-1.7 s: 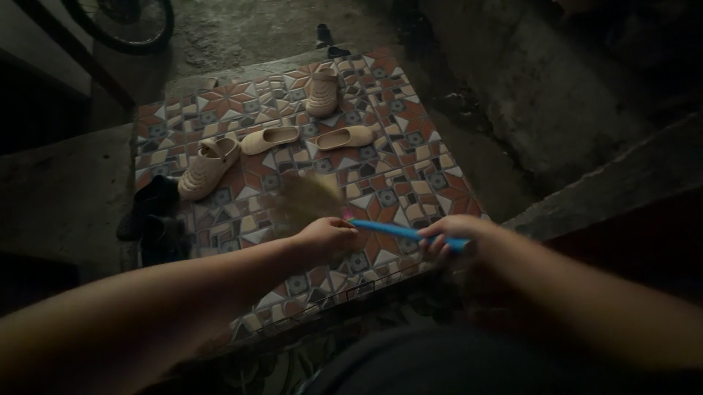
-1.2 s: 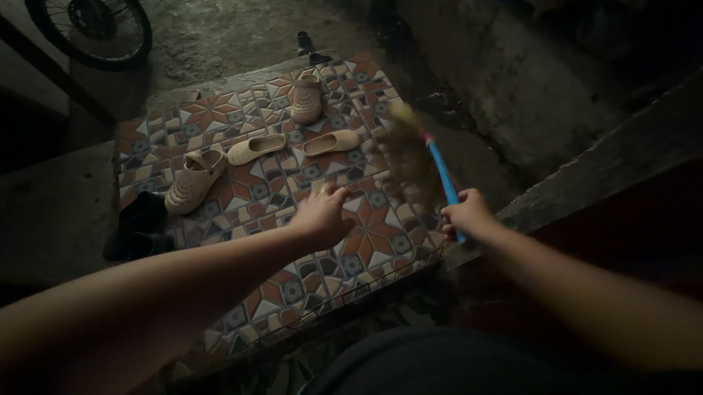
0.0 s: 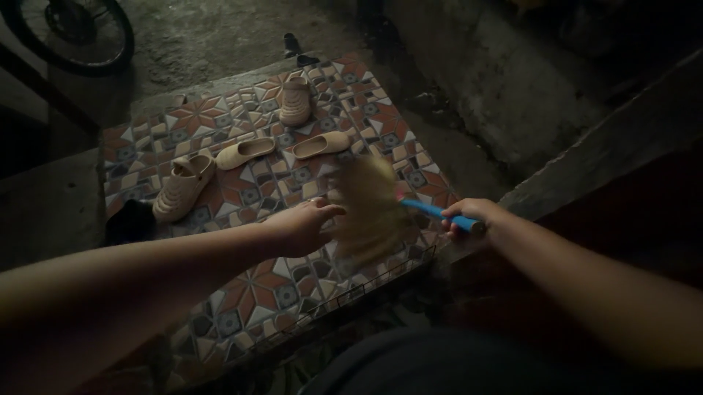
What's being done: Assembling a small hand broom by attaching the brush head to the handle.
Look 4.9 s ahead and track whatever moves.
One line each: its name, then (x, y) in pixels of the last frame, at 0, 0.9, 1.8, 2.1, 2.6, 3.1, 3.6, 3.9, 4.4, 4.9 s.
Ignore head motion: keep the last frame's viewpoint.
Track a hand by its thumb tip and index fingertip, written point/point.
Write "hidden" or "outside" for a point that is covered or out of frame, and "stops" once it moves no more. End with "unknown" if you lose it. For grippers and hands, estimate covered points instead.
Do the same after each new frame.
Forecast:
grass broom with blue handle: (404, 202) (305, 236) (346, 149) (296, 225) (392, 202) (384, 132) (251, 243) (360, 226) (358, 163) (326, 195)
left hand: (335, 236)/(346, 213) (309, 257)/(317, 222) (322, 223)/(328, 165) (295, 243)/(301, 205) (308, 254)/(315, 218) (310, 229)/(327, 205) (296, 270)/(332, 251) (306, 271)/(324, 250) (333, 254)/(329, 206) (338, 245)/(335, 192)
right hand: (439, 214)/(440, 224) (361, 226)/(360, 239) (384, 189)/(391, 187) (340, 222)/(344, 232) (429, 214)/(428, 224) (402, 179)/(416, 173) (344, 239)/(342, 251) (391, 229)/(388, 242) (362, 191)/(361, 202) (358, 200)/(358, 206)

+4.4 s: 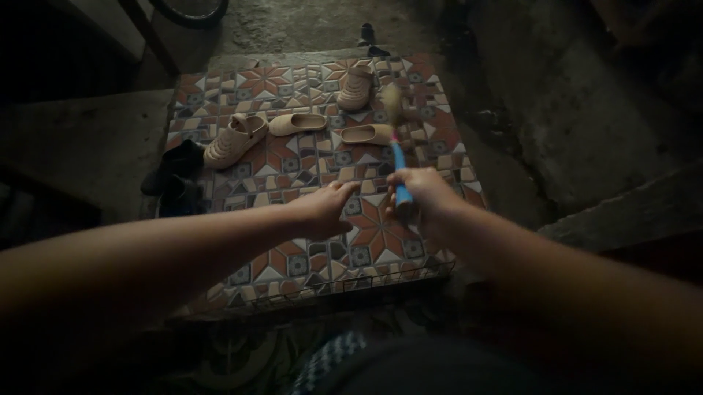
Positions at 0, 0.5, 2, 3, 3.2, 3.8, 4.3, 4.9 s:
grass broom with blue handle: (398, 149) (358, 172) (409, 168) (391, 192) (409, 158) (244, 196) (402, 186) (266, 172)
left hand: (349, 229)/(359, 184) (357, 222)/(368, 173) (337, 194)/(335, 200) (330, 203)/(338, 219) (337, 187)/(335, 204) (315, 201)/(322, 219) (330, 194)/(327, 206) (330, 186)/(334, 201)
right hand: (394, 177)/(391, 187) (388, 184)/(387, 192) (413, 192)/(410, 201) (404, 217)/(401, 222) (403, 187)/(401, 193) (314, 198)/(300, 217) (408, 204)/(407, 209) (329, 187)/(321, 202)

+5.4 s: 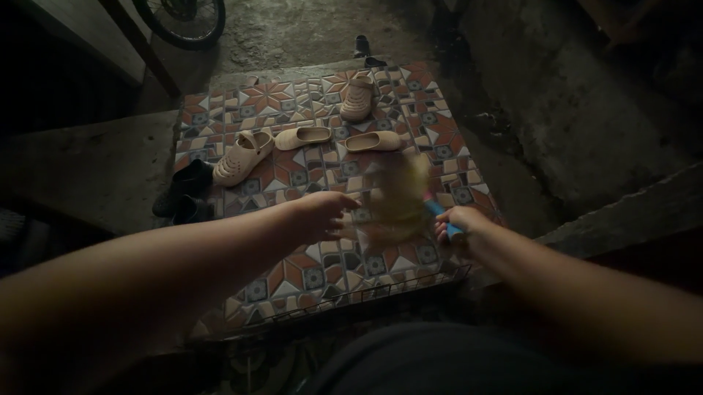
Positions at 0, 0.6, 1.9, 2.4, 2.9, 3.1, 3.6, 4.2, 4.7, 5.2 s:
grass broom with blue handle: (432, 205) (319, 169) (302, 179) (377, 216) (365, 160) (332, 209) (391, 185) (367, 217) (338, 187) (390, 206)
left hand: (358, 203)/(358, 208) (349, 199)/(355, 209) (293, 225)/(293, 238) (362, 254)/(355, 262) (322, 242)/(320, 231) (301, 270)/(296, 268) (335, 253)/(335, 238) (314, 273)/(320, 258) (238, 290)/(229, 281) (309, 261)/(305, 254)
right hand: (438, 218)/(435, 224) (357, 202)/(351, 208) (403, 209)/(402, 193) (392, 218)/(394, 198) (408, 208)/(410, 190) (403, 216)/(405, 200) (406, 214)/(407, 199) (404, 224)/(407, 205) (406, 219)/(411, 203) (404, 220)/(405, 206)

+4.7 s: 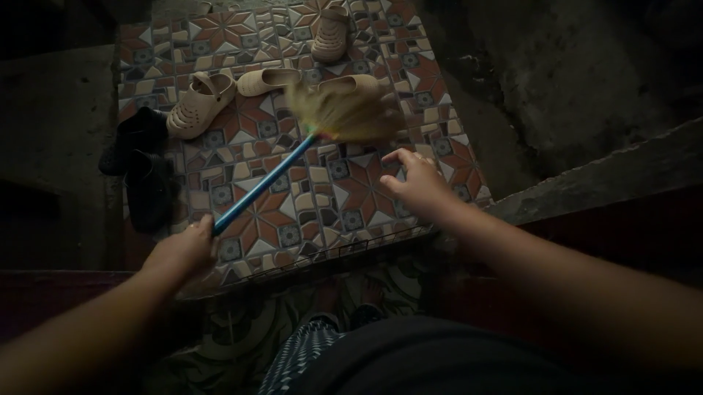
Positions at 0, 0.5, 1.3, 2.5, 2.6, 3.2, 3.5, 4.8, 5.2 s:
grass broom with blue handle: (308, 143) (365, 165) (336, 175) (328, 193) (336, 193) (312, 181) (358, 181) (358, 181) (365, 160)
left hand: (197, 259)/(187, 249) (276, 226)/(272, 218) (251, 244)/(247, 231) (241, 238)/(238, 243) (254, 240)/(251, 242) (232, 237)/(227, 238) (267, 245)/(266, 239) (278, 245)/(277, 239) (269, 224)/(269, 212)
right hand: (383, 181)/(388, 162) (380, 183)/(382, 166) (371, 190)/(376, 170) (375, 171)/(382, 152) (373, 175)/(379, 156) (382, 172)/(389, 151) (386, 207)/(387, 177) (385, 209)/(385, 176) (401, 205)/(401, 173)

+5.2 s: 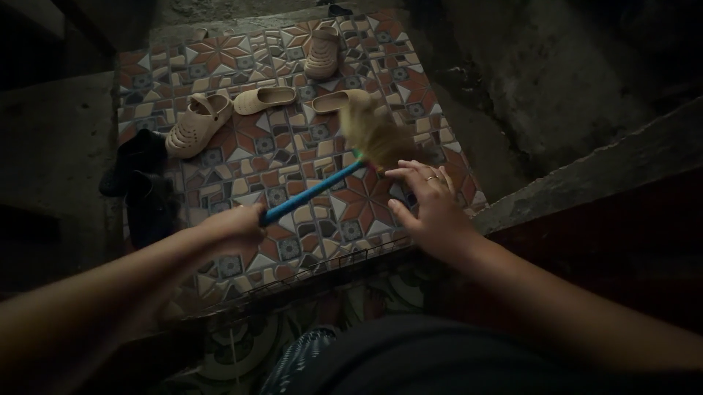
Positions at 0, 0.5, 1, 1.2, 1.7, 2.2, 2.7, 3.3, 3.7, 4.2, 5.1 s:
grass broom with blue handle: (356, 166) (350, 178) (328, 181) (331, 178) (328, 186) (335, 188) (325, 187) (327, 185) (325, 170) (293, 198) (284, 169)
left hand: (268, 233)/(267, 221) (305, 225)/(301, 233) (301, 200)/(310, 212) (305, 210)/(301, 217) (310, 208)/(309, 218) (321, 240)/(315, 246) (309, 202)/(313, 213) (318, 194)/(330, 209) (323, 179)/(343, 201) (330, 193)/(341, 213) (330, 169)/(350, 198)
right hand: (392, 204)/(390, 174) (377, 207)/(375, 181) (374, 203)/(371, 181) (366, 202)/(363, 179) (367, 206)/(363, 185) (373, 204)/(372, 183) (363, 194)/(361, 179) (327, 184)/(323, 209) (341, 195)/(339, 209) (351, 201)/(345, 214) (348, 172)/(343, 184)

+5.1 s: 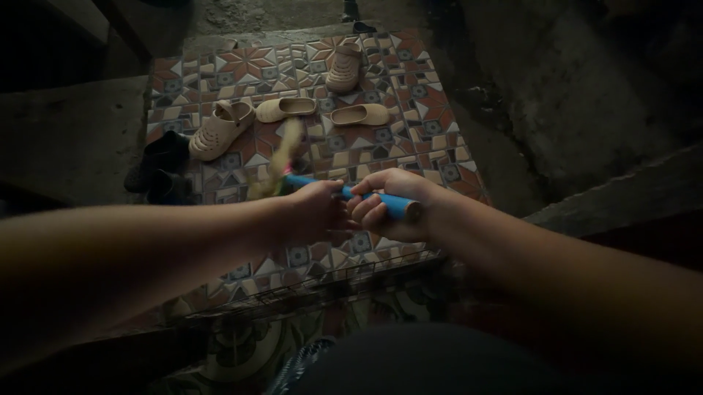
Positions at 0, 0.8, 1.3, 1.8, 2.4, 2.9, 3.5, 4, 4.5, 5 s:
grass broom with blue handle: (297, 181) (401, 160) (281, 166) (401, 169) (299, 173) (406, 163) (300, 177) (401, 166) (304, 137) (363, 197)
left hand: (342, 183)/(360, 213) (357, 198)/(361, 191) (338, 172)/(347, 201) (345, 181)/(343, 201) (344, 173)/(356, 199) (354, 180)/(355, 194) (348, 185)/(351, 194) (384, 182)/(389, 196) (344, 158)/(342, 170) (381, 218)/(389, 219)
right hand: (359, 188)/(353, 199) (410, 204)/(409, 210) (358, 187)/(353, 199) (416, 202)/(415, 207) (365, 191)/(360, 204) (416, 196)/(413, 204) (364, 195)/(362, 209) (400, 194)/(397, 203) (360, 168)/(353, 178) (391, 216)/(388, 227)

